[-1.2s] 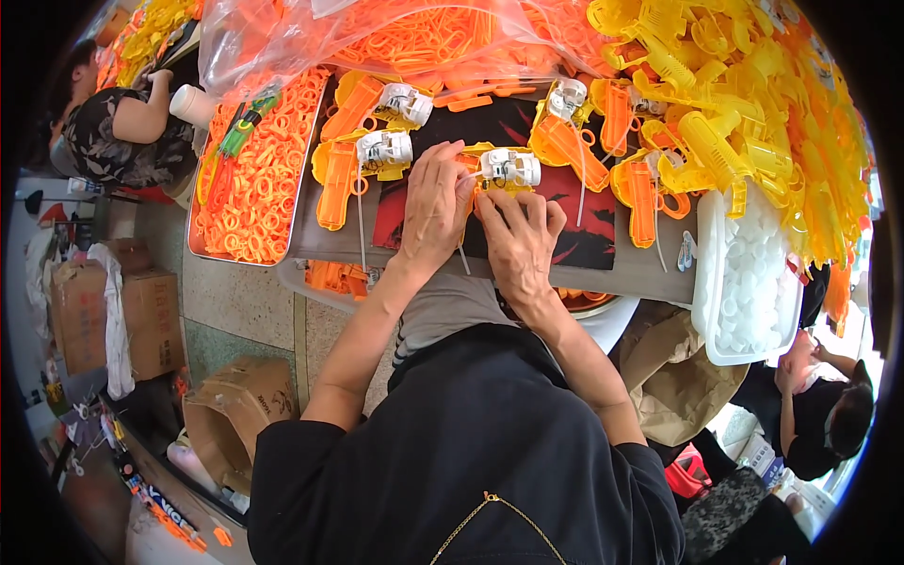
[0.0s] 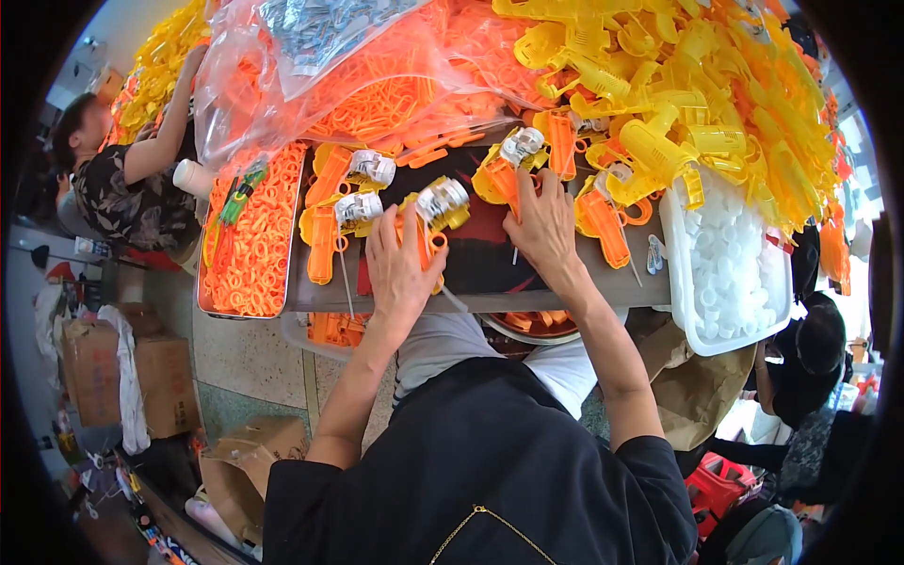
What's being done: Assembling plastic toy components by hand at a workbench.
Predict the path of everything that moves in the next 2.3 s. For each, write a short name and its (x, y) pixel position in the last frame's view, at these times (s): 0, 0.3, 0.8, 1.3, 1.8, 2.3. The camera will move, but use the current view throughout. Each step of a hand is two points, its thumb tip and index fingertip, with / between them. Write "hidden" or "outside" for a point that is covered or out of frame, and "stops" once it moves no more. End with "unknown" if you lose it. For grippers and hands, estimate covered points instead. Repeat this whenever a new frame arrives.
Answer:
orange and yellow toy gun assembly: (428, 223) (440, 159) (449, 163) stops
orange and yellow toy gun assembly: (507, 171) (507, 169) (525, 164) stops
yellow plastic toy gun shell: (653, 154) (653, 154) (653, 154) (653, 154) (624, 91) (427, 252)
left hand: (442, 251)/(415, 203) (459, 187)/(431, 148) (485, 231)/(485, 196) (595, 145)/(581, 113) (588, 90)/(582, 72) (437, 218)/(450, 206)
right hand: (517, 212)/(525, 168) (540, 197)/(529, 162) (629, 221)/(638, 195) (619, 219)/(642, 195) (611, 202)/(636, 181) (586, 182)/(596, 161)

